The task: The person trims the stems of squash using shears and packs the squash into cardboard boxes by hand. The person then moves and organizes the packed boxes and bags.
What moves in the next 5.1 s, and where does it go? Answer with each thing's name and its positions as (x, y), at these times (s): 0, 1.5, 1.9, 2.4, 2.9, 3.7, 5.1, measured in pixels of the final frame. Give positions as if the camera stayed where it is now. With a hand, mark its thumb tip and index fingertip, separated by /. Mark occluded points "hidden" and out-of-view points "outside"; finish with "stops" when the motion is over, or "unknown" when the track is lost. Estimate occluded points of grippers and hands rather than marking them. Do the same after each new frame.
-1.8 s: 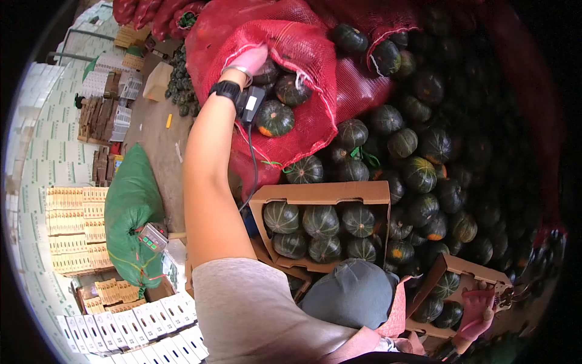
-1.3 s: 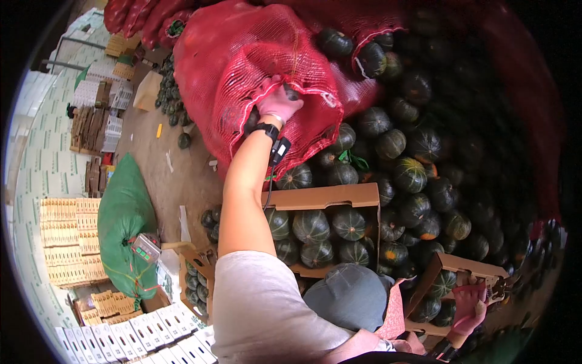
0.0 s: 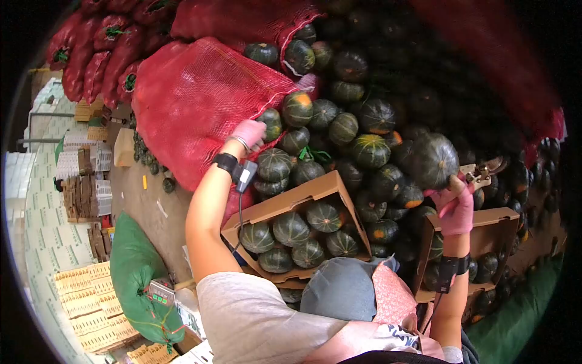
red-handled pruning shears: (473, 177) (484, 193) (508, 223) (507, 263) (493, 258) (494, 256) (502, 244)
green squash with pale stripes: (431, 161) (446, 163) (490, 200) (489, 244) (471, 246) (469, 241) (469, 241)
left hand: (266, 128)/(267, 137) (437, 123)/(454, 152) (487, 180)/(489, 195) (491, 241)/(495, 231) (463, 242)/(479, 231) (466, 224)/(469, 213) (405, 83)/(398, 64)
right hand: (454, 180)/(450, 167) (456, 207)/(457, 183) (497, 227)/(488, 210) (495, 262)/(495, 250) (477, 263)/(481, 257) (489, 265)/(488, 249) (496, 249)/(498, 239)

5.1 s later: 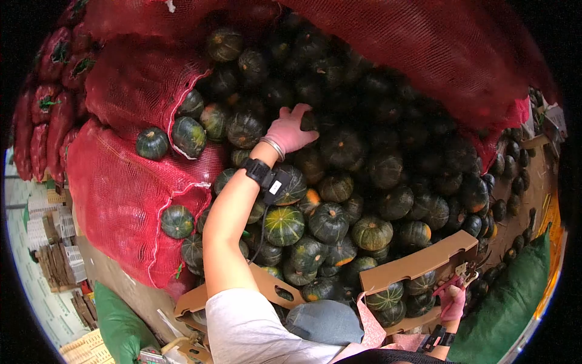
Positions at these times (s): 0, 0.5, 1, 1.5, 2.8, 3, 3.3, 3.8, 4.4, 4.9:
red-handled pruning shears: (460, 277) (460, 280) (458, 279) (464, 293) (468, 313) (473, 330) (483, 326) (475, 248) (475, 246) (279, 301)
brown cardboard box: (416, 284) (417, 285) (417, 285) (418, 281) (422, 283) (424, 291) (427, 292) (412, 279) (359, 297) (245, 323)
green squash with pale stripes: (419, 280) (419, 280) (419, 280) (419, 280) (419, 280) (419, 280) (419, 280) (418, 274) (371, 290) (230, 323)
green squash with an orange spot: hidden hidden hidden hidden (467, 228) (491, 296) (474, 295) (454, 266) (403, 307) outside
left hand: (316, 134)/(307, 108) (270, 52)/(241, 46) (312, 88)/(310, 71) (353, 113)/(354, 89) (427, 199)/(440, 165) (476, 277)/(487, 246) (454, 279)/(466, 258) (366, 323)/(350, 316) (314, 311)/(315, 310) (212, 336)/(209, 338)
right hand: (452, 287)/(455, 270) (450, 293)/(452, 277) (449, 292)/(452, 274) (455, 305)/(457, 288) (449, 323)/(457, 306) (459, 329)/(466, 321) (476, 318)/(480, 315) (465, 261)/(466, 249) (462, 262)/(457, 241) (292, 322)/(280, 306)

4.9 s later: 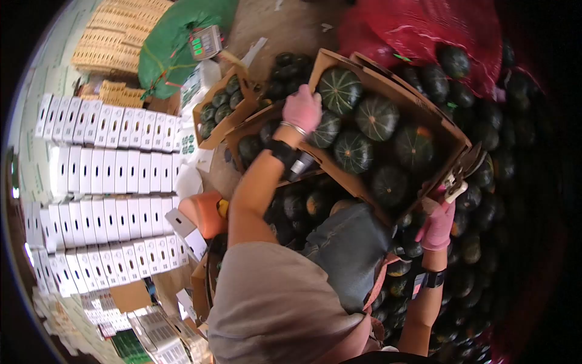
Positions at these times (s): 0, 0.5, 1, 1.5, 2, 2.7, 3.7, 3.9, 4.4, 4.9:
red-handled pruning shears: (456, 182) (488, 277) (467, 300) (467, 360) outside outside outside outside outside outside
brown cardboard box: (380, 136) (365, 142) stops
brown cardboard box: hidden (196, 299) (205, 288) (155, 224) (508, 336) (410, 312) (421, 334) (426, 351) (426, 351) (420, 334)
green squash with pale stripes: (377, 116) (360, 137) (360, 137) (360, 137) hidden hidden hidden hidden hidden hidden
green squash with an orange spot: (415, 146) (352, 191) (352, 191) (352, 191) hidden hidden hidden hidden hidden hidden
green squash with a yellow patch: (473, 295) (473, 295) (473, 295) (473, 295) (472, 298) (471, 302) (493, 320) (480, 339) (465, 350) (426, 324)
left hand: (316, 93)/(306, 90) (205, 221)/(198, 218) (234, 302)/(229, 301) (121, 205)/(113, 188) (466, 340)/(477, 333) (475, 306)/(485, 309) (515, 318)/(502, 330) (503, 338)/(489, 346) (490, 348)/(482, 349) (415, 326)/(431, 333)
right hand: (428, 203)/(436, 182) (475, 283)/(474, 272) (465, 312)/(466, 305) (463, 355)/(464, 349) outside (417, 363)/outside outside outside outside outside

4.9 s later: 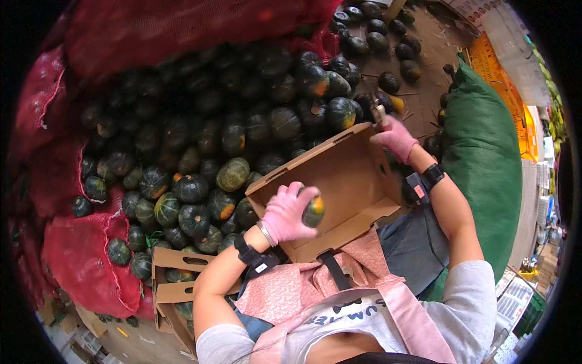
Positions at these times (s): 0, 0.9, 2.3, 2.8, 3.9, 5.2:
red-handled pruning shears: (378, 113) (391, 95) (400, 101) (400, 104) (382, 106) (372, 105)
brown cardboard box: (327, 193) (324, 191) (324, 191) (324, 191) (324, 191) (318, 202)
green squash with a yellow patch: (307, 207) (282, 202) (282, 202) (282, 202) (282, 202) (313, 198)
large dark green squash: hidden hidden (243, 139) (196, 134) stops
dark green ribbed squash: (285, 123) (285, 123) (285, 123) (285, 124) (285, 133) (282, 208)
left hand: (309, 226)/(314, 192) (283, 78)/(271, 46) (253, 157)/(253, 120) (296, 137)/(288, 109) (288, 130)/(279, 114) (263, 198)/(261, 195)
right hand: (373, 135)/(377, 128) (386, 117)/(390, 114) (395, 127)/(401, 113) (397, 130)/(404, 114) (388, 127)/(395, 110) (382, 126)/(378, 110)

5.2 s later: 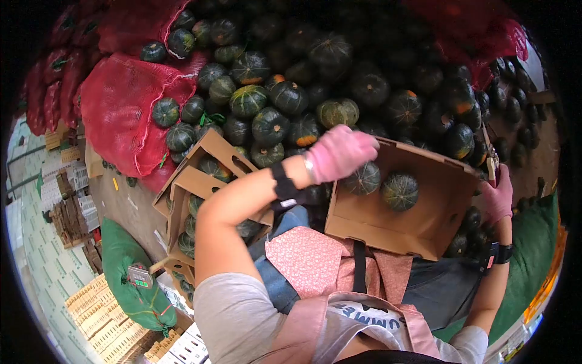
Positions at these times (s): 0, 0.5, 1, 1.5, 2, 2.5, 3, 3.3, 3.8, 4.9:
red-handled pruning shears: (491, 158) (486, 167) (490, 170) (492, 177) (479, 173) (439, 172) (428, 172) (435, 181) (483, 180) (484, 173)
small dark green squash: (270, 126) (269, 127) (301, 146) (355, 209) (352, 214) stops
dark squash with an orange patch: (288, 97) (288, 97) (288, 97) (288, 97) (302, 98) (357, 132) (377, 150) (381, 168) (390, 218) (388, 221)
green squash with yellow stripes: (248, 100) (248, 100) (248, 100) (248, 100) (248, 100) (248, 100) (248, 100) (248, 100) (248, 100) (331, 108)
left hand: (363, 157)/(364, 153) (286, 120)/(266, 89) (301, 161)/(297, 127) (344, 227)/(347, 218) (303, 114)/(312, 85) (336, 98)/(373, 108) (350, 111)/(405, 133) (364, 130)/(402, 156) (383, 242)/(399, 234) (291, 80)/(341, 90)
right hand: (486, 181)/(491, 166) (485, 186)/(496, 168) (488, 192)/(500, 175) (489, 197)/(499, 178) (482, 195)/(492, 176) (444, 195)/(465, 172) (440, 194)/(460, 169) (447, 199)/(457, 178) (470, 188)/(477, 176) (473, 192)/(487, 183)

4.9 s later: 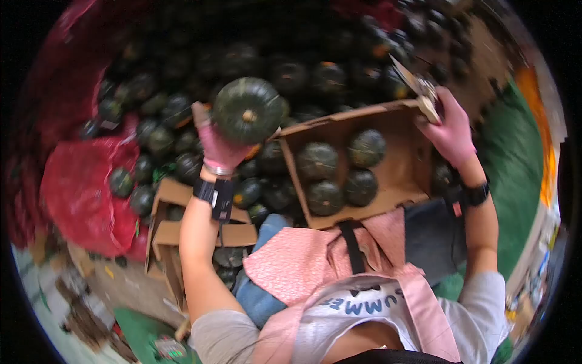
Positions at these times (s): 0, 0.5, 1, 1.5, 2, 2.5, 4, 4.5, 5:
red-handled pruning shears: (424, 95) (413, 135) (402, 136) (414, 115) (408, 99) (406, 107) (437, 79) (420, 84) (426, 105)
green squash with yellow stripes: (247, 111) (351, 144) (341, 158) (343, 134) (335, 98) (347, 112) (394, 138) stops
dark squash with an orange spot: (204, 118) (204, 118) (204, 118) (204, 118) (204, 118) (204, 118) (206, 114) (215, 121) (240, 107)
left hand: (201, 104)/(251, 91) (308, 104)/(365, 108) (295, 130)/(357, 141) (313, 88)/(354, 96) (289, 64)/(344, 64) (300, 74)/(370, 86) (223, 120)/(199, 104) (231, 128)/(206, 107) (197, 99)/(261, 87)
right hand: (422, 117)/(432, 102) (437, 146)/(441, 111) (430, 137)/(423, 105) (429, 123)/(429, 95) (411, 116)/(426, 103) (423, 121)/(430, 96) (430, 91)/(424, 91) (413, 99)/(409, 99) (413, 124)/(414, 104)

